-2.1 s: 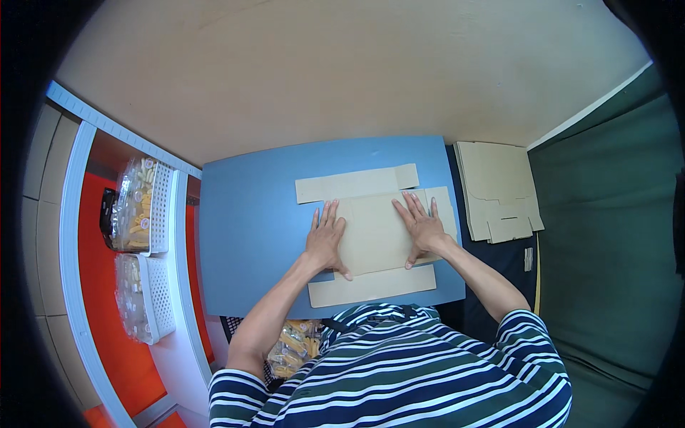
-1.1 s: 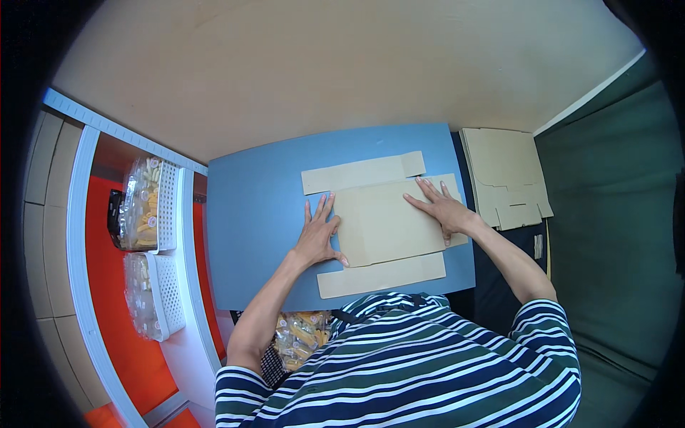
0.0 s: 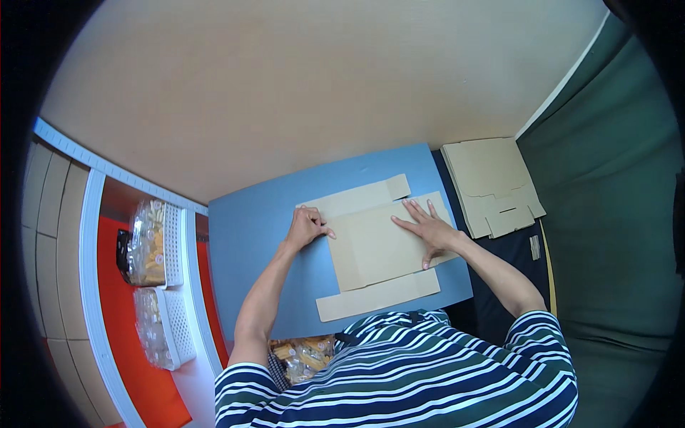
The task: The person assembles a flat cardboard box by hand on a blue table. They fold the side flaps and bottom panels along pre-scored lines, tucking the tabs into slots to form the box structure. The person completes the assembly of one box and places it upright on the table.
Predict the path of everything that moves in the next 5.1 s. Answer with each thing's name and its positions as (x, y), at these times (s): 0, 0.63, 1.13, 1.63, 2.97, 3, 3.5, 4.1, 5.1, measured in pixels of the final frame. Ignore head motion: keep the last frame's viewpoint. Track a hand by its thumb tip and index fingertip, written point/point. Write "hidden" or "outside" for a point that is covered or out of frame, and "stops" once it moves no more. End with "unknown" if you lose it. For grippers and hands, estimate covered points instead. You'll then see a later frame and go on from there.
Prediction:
left hand: (335, 237)/(317, 227) (408, 278)/(396, 213) (413, 266)/(401, 215) (402, 273)/(390, 217) unknown
right hand: (431, 269)/(394, 217) (430, 269)/(403, 214) (435, 269)/(403, 221) (431, 271)/(403, 223) (426, 271)/(429, 228) (427, 271)/(430, 234) (427, 271)/(429, 249) (416, 226)/(422, 208) (394, 222)/(393, 202)

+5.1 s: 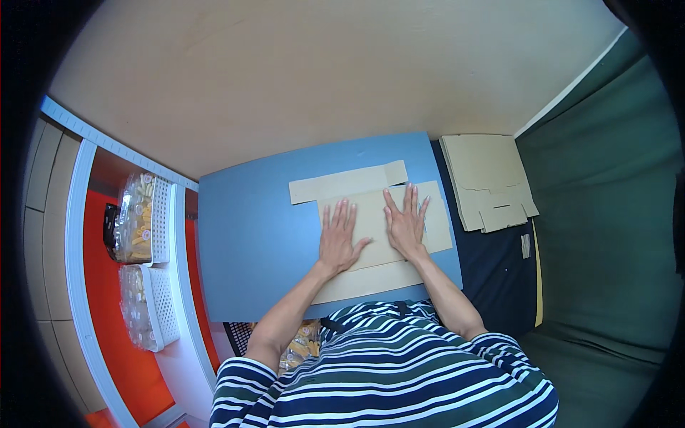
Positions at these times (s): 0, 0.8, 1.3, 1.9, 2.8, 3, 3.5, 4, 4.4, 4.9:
flat brown cardboard box blank: (366, 229) (368, 232) (368, 231) (371, 231) (348, 230) (348, 230) (353, 228) (345, 229) (346, 225) (347, 217)
left hand: (371, 242)/(354, 206) (344, 241)/(339, 216) (365, 239)/(358, 214) (355, 245)/(331, 216) (277, 283)/(276, 283) (316, 285)/(279, 267) (313, 263)/(294, 248) (322, 276)/(299, 267) (376, 288)/(362, 274) (393, 265)/(362, 261)
right hand: (386, 210)/(387, 189) (387, 209)/(392, 187) (382, 209)/(394, 187) (434, 211)/(437, 202) (418, 240)/(422, 232) (430, 257)/(437, 250) (415, 273)/(425, 253) (400, 273)/(403, 260) (398, 290)/(394, 271) (410, 280)/(410, 267)

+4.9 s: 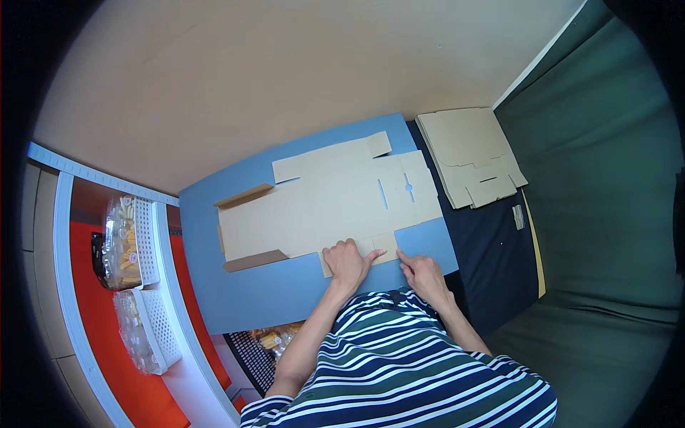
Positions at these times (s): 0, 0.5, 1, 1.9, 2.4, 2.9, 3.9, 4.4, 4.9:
flat brown cardboard box blank: (329, 209) (321, 193) stops
left hand: (384, 252)/(352, 252) (376, 232)/(349, 232) (371, 230)/(361, 206) (372, 229)/(372, 208) unknown
right hand: (403, 266)/(401, 252) (395, 251)/(393, 232) (385, 254)/(387, 233) (391, 244)/(389, 230) (393, 251)/(391, 234) (391, 251)/(392, 237) (338, 257)/(336, 236) stops

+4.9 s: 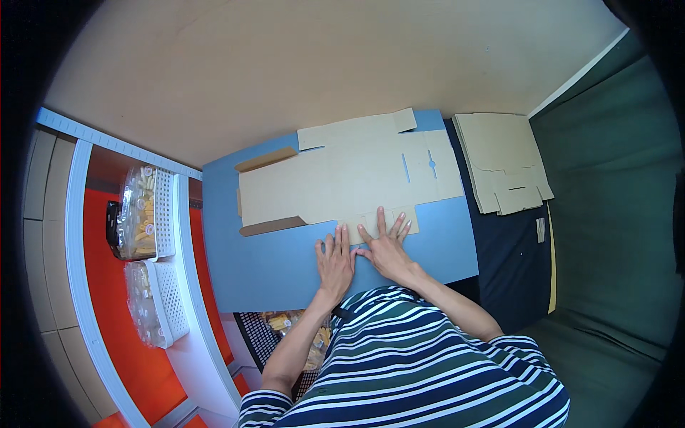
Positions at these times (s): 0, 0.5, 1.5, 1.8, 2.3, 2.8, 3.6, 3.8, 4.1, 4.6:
left hand: (353, 250)/(343, 227) (357, 261)/(346, 239) (359, 262)/(344, 240) (355, 270)/(345, 247) (358, 271)/(346, 247) (362, 242)/(347, 213) (333, 234)/(332, 216) (345, 246)/(337, 227) (349, 245)/(340, 223) (342, 221)/(334, 216)

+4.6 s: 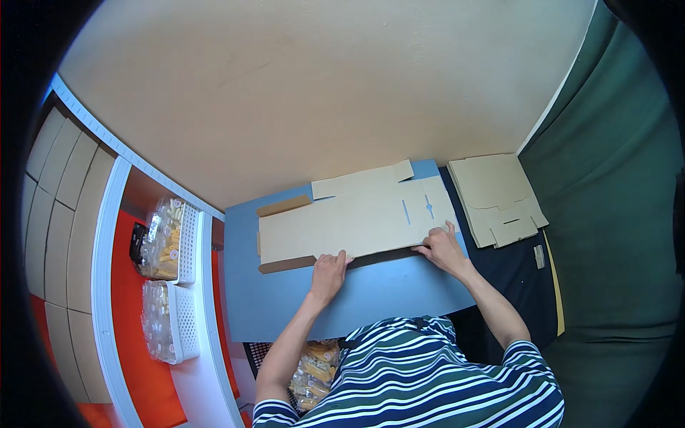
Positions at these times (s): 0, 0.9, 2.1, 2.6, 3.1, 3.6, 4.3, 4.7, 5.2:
left hand: (351, 262)/(343, 258) (357, 257)/(362, 235) (380, 255)/(358, 230) (374, 255)/(341, 234) (348, 256)/(337, 241) (354, 255)/(336, 239) (380, 249)/(335, 231) (362, 248)/(330, 237) (360, 243)/(340, 231)
right hand: (415, 250)/(427, 249) (404, 240)/(402, 225) (383, 254)/(400, 219) (391, 251)/(409, 223) (407, 244)/(420, 221) (409, 242)/(424, 218) (385, 247)/(403, 222) (394, 244)/(409, 223) (368, 256)/(366, 237)

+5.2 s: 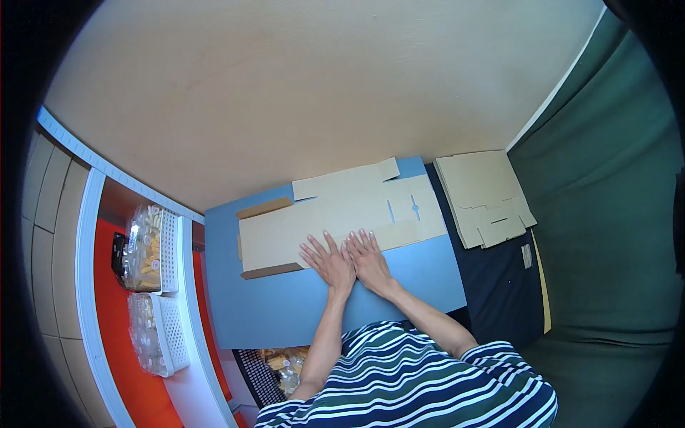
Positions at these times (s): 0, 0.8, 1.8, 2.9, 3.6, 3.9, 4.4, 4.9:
flat brown cardboard box blank: (342, 220) (343, 221) (342, 221) (349, 252) stops
left hand: (344, 244)/(324, 232) (360, 238)/(332, 224) (320, 185)/(310, 180) (347, 200)/(320, 192) (385, 219)/(373, 198) (386, 220)/(374, 198) (363, 208)/(333, 181) (339, 221)/(320, 201)
right hand: (353, 258)/(350, 237) (381, 254)/(381, 236) (395, 170)/(407, 158) (371, 213)/(374, 207) (391, 219)/(386, 200) (383, 199)/(384, 185) (354, 205)/(373, 188) (336, 210)/(355, 182)

